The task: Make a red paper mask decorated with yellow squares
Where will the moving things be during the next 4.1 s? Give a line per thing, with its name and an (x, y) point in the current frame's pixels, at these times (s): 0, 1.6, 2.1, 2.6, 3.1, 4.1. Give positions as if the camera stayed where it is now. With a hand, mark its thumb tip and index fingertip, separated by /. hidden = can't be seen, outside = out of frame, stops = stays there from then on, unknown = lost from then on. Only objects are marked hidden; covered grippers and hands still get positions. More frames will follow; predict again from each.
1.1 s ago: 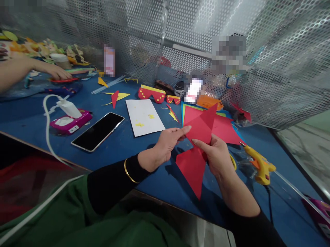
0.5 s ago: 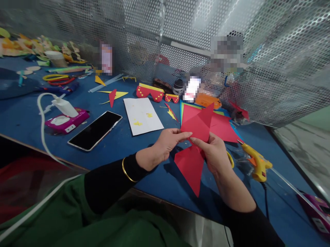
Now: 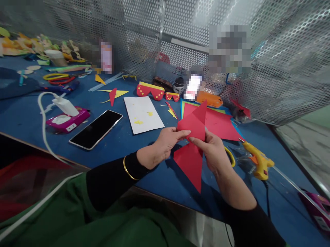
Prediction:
red paper mask cutout: (195, 143) (198, 137) (199, 138) (200, 139) (202, 145) (199, 149)
yellow hot glue gun: (259, 161) (259, 161) (265, 159) (260, 162) (248, 167) (217, 158)
left hand: (192, 131)/(189, 133) (192, 129)/(191, 126) (193, 127)/(191, 125) (191, 128)/(194, 128) (194, 132)/(200, 131) (195, 134)/(202, 133)
right hand: (189, 137)/(190, 128) (254, 141)/(257, 139) (257, 160)/(260, 160) unknown

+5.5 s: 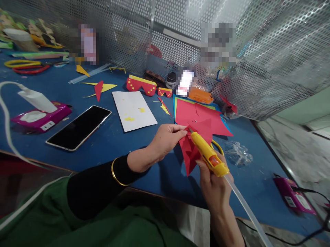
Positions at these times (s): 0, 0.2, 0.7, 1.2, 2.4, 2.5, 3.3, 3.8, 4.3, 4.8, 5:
red paper mask cutout: (191, 146) (190, 146) (191, 146) (190, 146) (193, 145) (194, 144) (195, 139) (196, 141) (197, 146) (199, 141) (200, 142)
yellow hot glue gun: (209, 154) (209, 154) (208, 155) (208, 154) (215, 158) (219, 158) (258, 150) (247, 148) (248, 152) stops
left hand: (188, 132)/(195, 129) (188, 132)/(195, 129) (188, 132)/(194, 130) (187, 132)/(193, 130) (187, 132)/(193, 129) (188, 132)/(193, 129) (188, 127)/(189, 123) (190, 130)/(192, 126) (189, 133)/(194, 129) (192, 137)/(191, 142) (191, 139)/(190, 143)
right hand: (198, 159)/(204, 149) (198, 159)/(203, 149) (197, 160)/(203, 149) (198, 160)/(204, 151) (204, 162)/(203, 157) (207, 163)/(202, 161) (250, 149)/(247, 152) (249, 149)/(250, 156) (204, 130)/(200, 135) (199, 135)/(201, 131) (200, 134)/(198, 133)

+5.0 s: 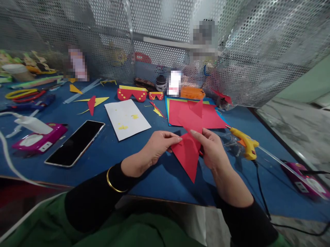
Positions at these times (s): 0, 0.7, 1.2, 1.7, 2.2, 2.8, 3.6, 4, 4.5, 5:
red paper mask cutout: (191, 140) (192, 140) (189, 138) (184, 124) (165, 112) (162, 111) (168, 116) stops
left hand: (183, 139)/(183, 142) (188, 138)/(183, 149) (186, 143)/(179, 150) (182, 136)/(173, 141) (167, 118)/(158, 127) (164, 115)/(158, 126) (169, 120)/(163, 130) (168, 117)/(166, 130) (171, 124)/(165, 132) (170, 121)/(165, 129)
right hand: (188, 132)/(189, 131) (185, 135)/(188, 132) (183, 136)/(185, 131) (176, 127)/(178, 124) (183, 124)/(183, 126) (176, 129)/(178, 133) (174, 133)/(173, 140) (176, 130)/(176, 140) stops

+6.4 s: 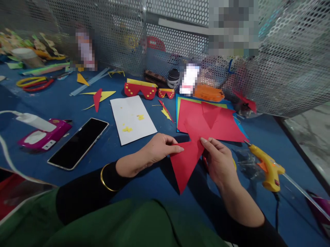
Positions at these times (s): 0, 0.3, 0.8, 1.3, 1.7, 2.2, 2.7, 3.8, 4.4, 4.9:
red paper mask cutout: (195, 139) (195, 141) (188, 144) (180, 142) (160, 134) (159, 144) (160, 143) (181, 162) (183, 174) (177, 174)
scissors with red and yellow handles: (207, 161) (207, 161) (207, 161) (207, 161) (210, 148) (208, 148) (211, 148) (221, 140) stops
left hand: (185, 149)/(180, 153) (180, 150)/(174, 152) (186, 137)/(182, 136) (184, 138)/(176, 139) (164, 132)/(158, 128) (163, 137)/(158, 138) (163, 137)/(161, 137) (185, 151)/(180, 157) (173, 161)/(177, 159) (162, 176)/(164, 173)
right hand: (200, 139)/(201, 141) (210, 134)/(208, 139) (203, 137)/(202, 147) (205, 140)/(200, 147) (216, 160)/(215, 151) (219, 163)/(217, 149) (219, 164)/(221, 151) (203, 156)/(201, 158) (214, 183)/(218, 179) (195, 189)/(186, 181)

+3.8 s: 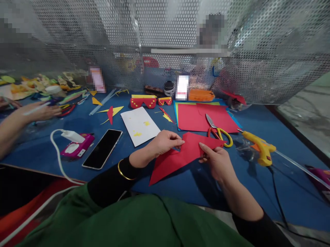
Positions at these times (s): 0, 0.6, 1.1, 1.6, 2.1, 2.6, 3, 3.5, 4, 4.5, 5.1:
red paper mask cutout: (185, 151) (189, 164) (183, 163) (182, 161) stops
left hand: (186, 142)/(183, 147) (178, 152)/(181, 151) (171, 165)/(173, 164) (179, 168)/(178, 169) (180, 165)/(179, 167) (181, 162)/(177, 166) (180, 161)/(175, 165) (180, 161)/(175, 164) (180, 174)/(187, 168) (187, 178)/(190, 166) (191, 182)/(191, 168)
right hand: (200, 142)/(201, 147) (216, 167)/(221, 165) (200, 173)/(192, 168) (193, 168)/(190, 168) (188, 166)/(188, 168) (187, 164)/(190, 168) (187, 164)/(190, 167) (188, 164)/(191, 167) (189, 164)/(192, 168) (194, 164)/(195, 169) (199, 164)/(201, 169)

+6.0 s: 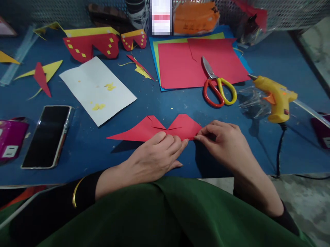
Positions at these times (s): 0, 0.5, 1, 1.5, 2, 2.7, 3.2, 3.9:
red paper mask cutout: (168, 132) (170, 131) (172, 130) (172, 129) stops
left hand: (182, 161)/(188, 140) (188, 170)/(192, 137) (189, 168)/(194, 137) (190, 168)/(196, 137) (190, 167)/(198, 136) stops
right hand: (196, 135)/(199, 139) (199, 135)/(202, 139) (207, 135)/(208, 139) (208, 135)/(209, 139) (209, 134)/(210, 139) (214, 134)/(215, 138) (216, 135)/(216, 135) (210, 151)/(203, 137)

